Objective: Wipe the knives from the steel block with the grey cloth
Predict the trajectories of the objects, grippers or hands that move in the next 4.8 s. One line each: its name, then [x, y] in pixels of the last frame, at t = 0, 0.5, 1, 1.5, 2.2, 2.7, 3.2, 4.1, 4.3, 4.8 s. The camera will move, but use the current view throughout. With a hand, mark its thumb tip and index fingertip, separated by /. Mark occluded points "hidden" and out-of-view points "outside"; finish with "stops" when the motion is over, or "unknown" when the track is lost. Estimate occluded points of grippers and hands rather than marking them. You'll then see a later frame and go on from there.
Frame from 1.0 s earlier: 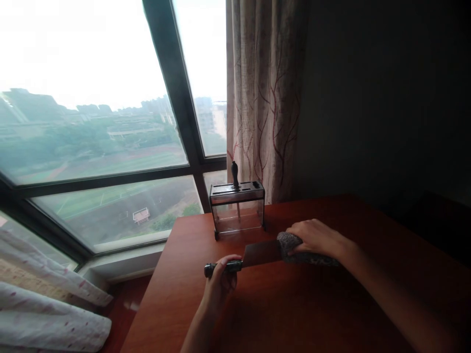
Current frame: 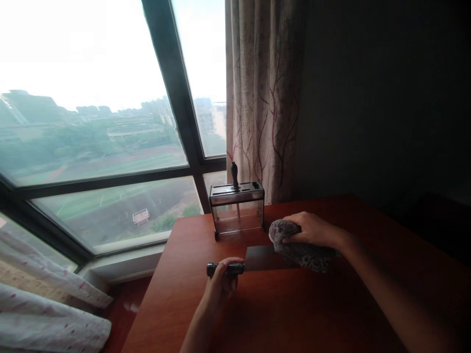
steel cleaver with dark handle: [255, 260] [248, 263] [251, 256] [248, 263] [249, 256] [247, 259] [248, 255] [240, 249] [242, 248] [246, 246]
grey patterned cloth: [277, 250] [264, 251] [281, 249] [284, 250] [286, 251] [268, 253] [300, 255] [287, 262] [297, 262] [292, 249]
left hand: [229, 259]/[241, 261] [229, 259]/[242, 259] [226, 258]/[238, 258] [230, 260]/[242, 260] [224, 257]/[236, 258] [225, 258]/[238, 259] [221, 257]/[233, 257] [215, 255]/[227, 256] [217, 255]/[229, 256] [223, 256]/[233, 255]

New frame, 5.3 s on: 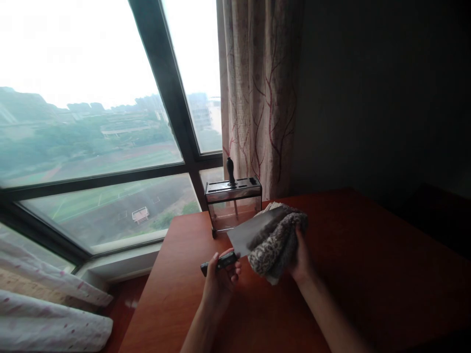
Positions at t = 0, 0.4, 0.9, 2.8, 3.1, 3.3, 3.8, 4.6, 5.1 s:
steel cleaver with dark handle: [244, 239] [251, 234] [262, 233] [263, 237] [263, 229] [258, 230] [261, 232] [259, 239] [265, 227]
grey patterned cloth: [276, 245] [268, 249] [261, 254] [270, 249] [254, 256] [254, 254] [274, 245] [249, 260] [249, 243]
left hand: [222, 253]/[232, 251] [229, 256]/[240, 256] unknown
right hand: [295, 224]/[279, 221] [295, 238]/[274, 228] [277, 239]/[268, 237] [287, 237]/[277, 232] [262, 248]/[262, 238] [270, 239]/[270, 233] [290, 234]/[280, 230] [275, 259]/[277, 243] [279, 245]/[278, 238]

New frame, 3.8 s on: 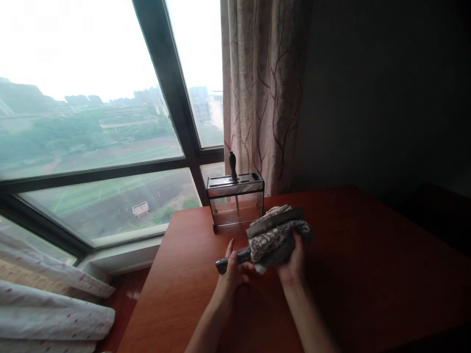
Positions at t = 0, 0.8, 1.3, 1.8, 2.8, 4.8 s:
steel cleaver with dark handle: [262, 227] [261, 235] [267, 222] [239, 237] [239, 264] [250, 269]
grey patterned cloth: [276, 240] [250, 255] [251, 238] [215, 252] [197, 249] [206, 251]
left hand: [238, 252]/[232, 242] [227, 251]/[229, 240] [221, 260]/[235, 244] [219, 252]/[221, 242] [193, 247]/[194, 234] [208, 252]/[204, 245]
right hand: [292, 230]/[281, 226] [277, 254]/[279, 239] [281, 240]/[280, 234] [263, 260]/[249, 250] [271, 289]/[272, 306] [291, 295]/[300, 301]

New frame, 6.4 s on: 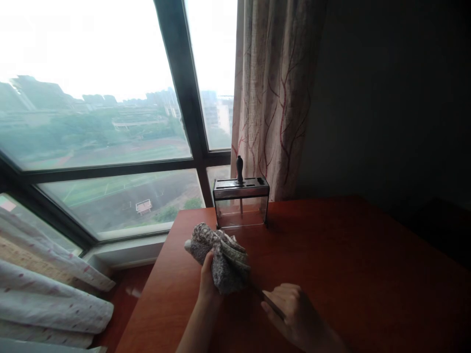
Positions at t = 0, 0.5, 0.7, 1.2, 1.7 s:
steel cleaver with dark handle: [255, 288] [244, 280] [247, 275] [260, 267] [247, 270]
grey patterned cloth: [219, 256] [206, 252] [210, 252] stops
left hand: [217, 250]/[223, 244] [211, 250]/[209, 247] [213, 250]/[209, 247] [216, 250]/[215, 246] [213, 248]/[220, 242]
right hand: [266, 303]/[266, 311] [277, 309]/[284, 326] [281, 302]/[289, 319] [300, 284]/[303, 291] [273, 295]/[272, 299]

